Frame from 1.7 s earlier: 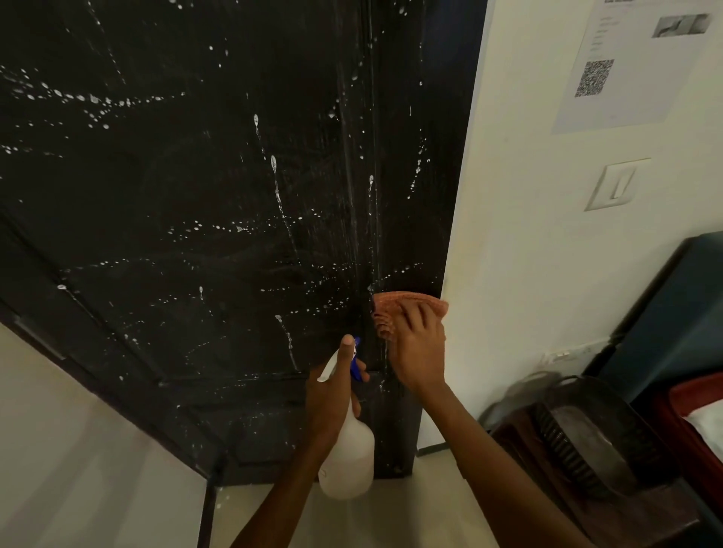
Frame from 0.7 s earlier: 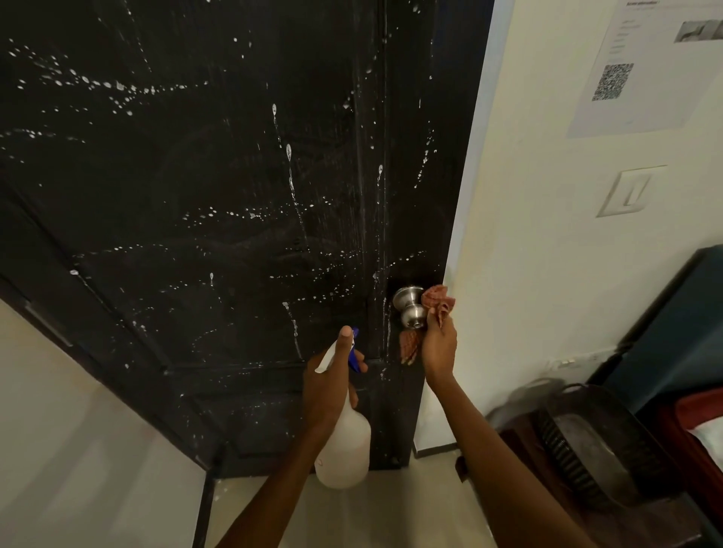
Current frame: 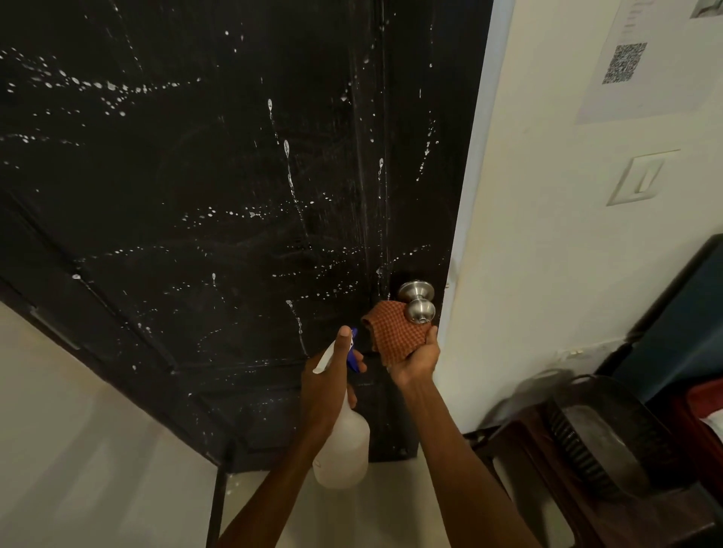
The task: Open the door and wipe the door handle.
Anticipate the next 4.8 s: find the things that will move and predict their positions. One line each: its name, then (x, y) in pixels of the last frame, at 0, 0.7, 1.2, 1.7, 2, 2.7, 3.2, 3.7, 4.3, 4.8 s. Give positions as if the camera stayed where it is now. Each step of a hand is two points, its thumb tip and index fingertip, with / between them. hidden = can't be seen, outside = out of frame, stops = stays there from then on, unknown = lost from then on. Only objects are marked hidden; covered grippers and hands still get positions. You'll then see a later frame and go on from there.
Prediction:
white spray bottle with blue trigger: (341, 433) (348, 442) (354, 442) (363, 438) (362, 436) (362, 433) (360, 435) (363, 436) (362, 444) (362, 453)
orange checkered cloth: (395, 330) (422, 315) (419, 311) (421, 314) (423, 307) (426, 311) (425, 310) (425, 312) (427, 312) (421, 320)
left hand: (341, 333)/(358, 359) (352, 341)/(368, 366) (359, 340)/(373, 366) (369, 337)/(383, 362) (365, 336)/(380, 361) (367, 334)/(382, 358) (366, 335)/(380, 357) (365, 336)/(380, 359) (364, 343)/(382, 368) (364, 350)/(381, 376)
right hand: (433, 331)/(407, 322) (424, 332)/(432, 308) (414, 324)/(429, 301) (417, 321)/(433, 298) (422, 314)/(433, 298) (430, 314)/(433, 296) (427, 315)/(432, 298) (421, 316)/(431, 297) (424, 316)/(436, 301) (423, 317)/(423, 304)

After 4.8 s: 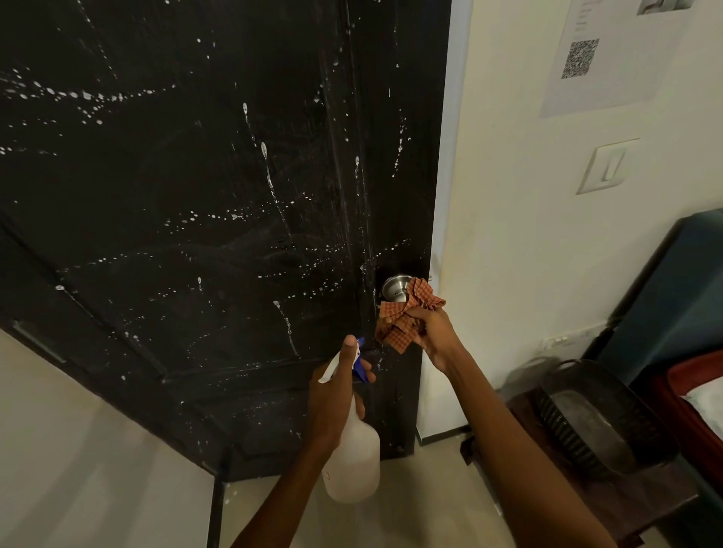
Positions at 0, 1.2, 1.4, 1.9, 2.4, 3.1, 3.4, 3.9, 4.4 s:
white spray bottle with blue trigger: (351, 445) (366, 394) (367, 390) (370, 388) (372, 392) (356, 407) (353, 409) (341, 419) (336, 425)
orange checkered cloth: (407, 315) (414, 310) (416, 313) (415, 314) (416, 315) (412, 318) (415, 322) (448, 342) (394, 301)
left hand: (349, 345)/(368, 370) (385, 305)/(388, 316) (382, 302)/(390, 314) (378, 300)/(391, 316) (374, 305)/(392, 325) (345, 322)/(369, 329) (342, 323)/(368, 331) (326, 334)/(354, 343) (319, 335)/(351, 347)
right hand: (408, 312)/(408, 299) (403, 307)/(414, 295) (415, 314)/(416, 300) (411, 313)/(417, 299) (415, 312)/(420, 300) (410, 314)/(422, 299) (417, 314)/(422, 298) (461, 347)/(451, 335) (393, 325)/(391, 297)

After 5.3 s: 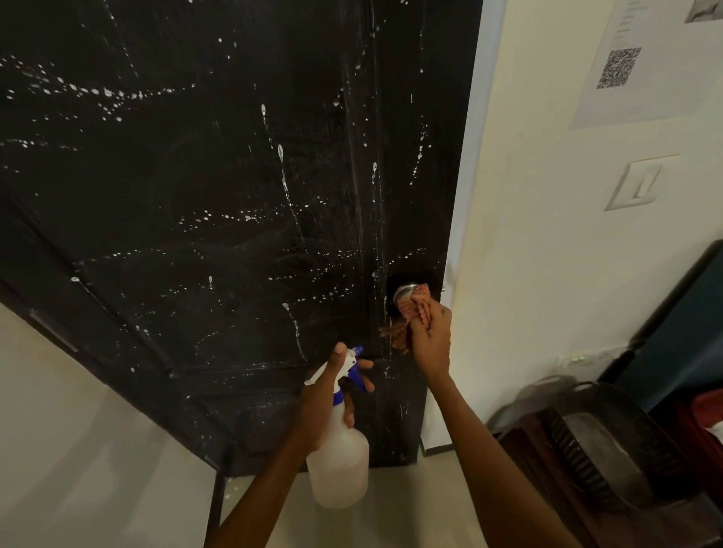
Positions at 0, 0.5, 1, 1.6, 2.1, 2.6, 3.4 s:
white spray bottle with blue trigger: (338, 450) (329, 451) (309, 431) (328, 419) (328, 420) (334, 418) (297, 431)
orange checkered cloth: (411, 315) (411, 323) (410, 329) (415, 334) (417, 336) (441, 340) (380, 335)
left hand: (338, 351)/(368, 368) (333, 347)/(361, 372) (324, 334)/(347, 362) (344, 328)/(370, 356) (339, 330)/(367, 356) (340, 326)/(366, 352) (299, 331)/(326, 357)

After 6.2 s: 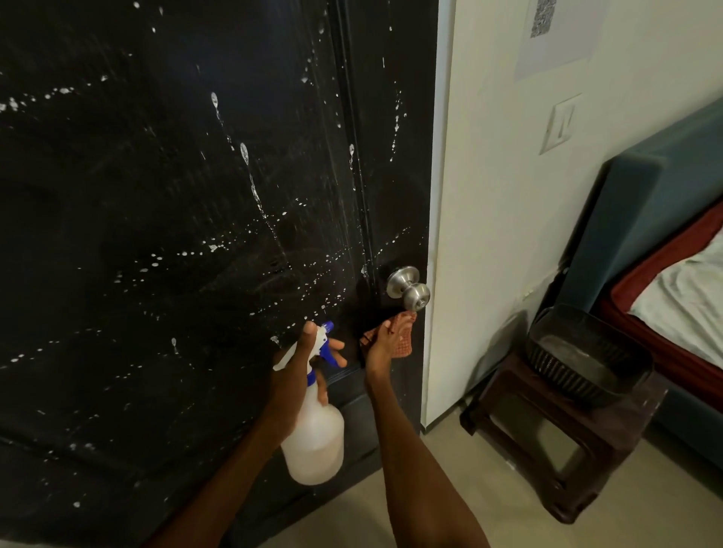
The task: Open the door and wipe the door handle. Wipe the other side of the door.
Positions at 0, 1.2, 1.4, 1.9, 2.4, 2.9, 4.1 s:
white spray bottle with blue trigger: (313, 427) (297, 424) (294, 410) (297, 386) (315, 369) (314, 319) hidden
orange checkered cloth: (391, 336) (371, 304) (372, 267) (375, 265) (374, 258) (381, 174) hidden
left hand: (321, 323)/(326, 341) (302, 321)/(302, 335) (286, 302)/(310, 326) (282, 294)/(297, 311) (283, 277)/(302, 298) (258, 204)/(301, 233) unknown
right hand: (389, 314)/(411, 317) (320, 308)/(360, 285) (329, 267)/(370, 242) (328, 261)/(368, 244) (321, 280)/(361, 240) (336, 200)/(361, 147) unknown

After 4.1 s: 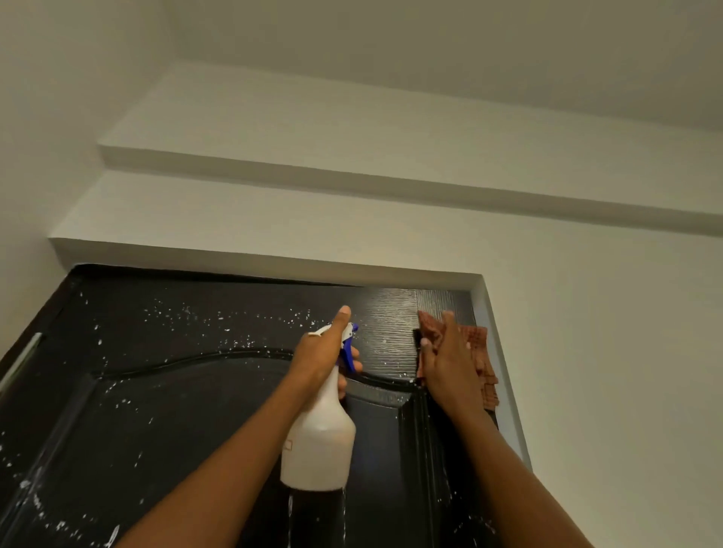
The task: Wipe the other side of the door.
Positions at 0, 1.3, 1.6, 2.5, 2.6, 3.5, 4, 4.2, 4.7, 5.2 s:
white spray bottle with blue trigger: (320, 429) (314, 374) (321, 383) (274, 399) (272, 398) (263, 485) (251, 467) (264, 469) (262, 474) (254, 479)
orange checkered cloth: (461, 357) (427, 410) (455, 410) (445, 321) (393, 312) (466, 446) (445, 439) (395, 421) (440, 430) (413, 424)
left hand: (349, 308)/(356, 348) (359, 277)/(363, 327) (372, 285)/(369, 332) (323, 291)/(328, 337) (319, 290)/(324, 333) (312, 345)/(321, 400) (308, 341)/(316, 396) (318, 346)/(325, 400) (318, 349)/(326, 404) (309, 353)/(317, 402)
right hand: (423, 340)/(438, 317) (375, 406)/(414, 371) (399, 396)/(446, 369) (393, 303)/(422, 285) (351, 312)/(368, 283) (414, 415)/(466, 394) (409, 417)/(455, 398) (370, 429)/(388, 387) (409, 435)/(449, 407) (384, 431)/(402, 393)

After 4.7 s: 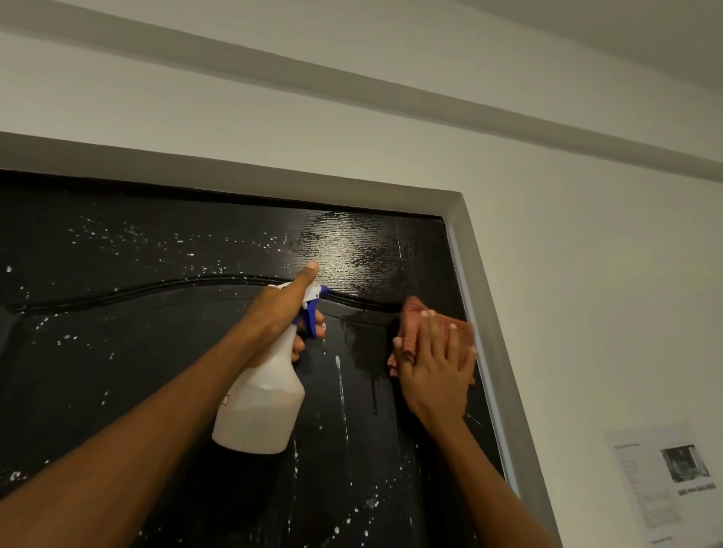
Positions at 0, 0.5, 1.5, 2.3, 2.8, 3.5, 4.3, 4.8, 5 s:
white spray bottle with blue trigger: (263, 392) (255, 398) (288, 407) (237, 404) (147, 377) (33, 375) (37, 386) (31, 382) (43, 376)
orange checkered cloth: (433, 338) (406, 336) (423, 334) (409, 318) (304, 295) (253, 263) (284, 282) (282, 289) (277, 292)
left hand: (315, 262)/(322, 321) (305, 266)/(312, 319) (333, 273)/(341, 324) (281, 263)/(294, 321) (193, 234)/(211, 294) (79, 222)/(114, 284) (97, 231)/(130, 298) (87, 229)/(120, 291) (82, 226)/(117, 285)
right hand: (404, 345)/(439, 317) (379, 344)/(393, 308) (392, 333)/(409, 301) (372, 302)/(405, 279) (288, 296)/(303, 258) (212, 272)/(238, 231) (273, 250)/(290, 243) (235, 279)/(273, 245) (230, 282)/(269, 248)

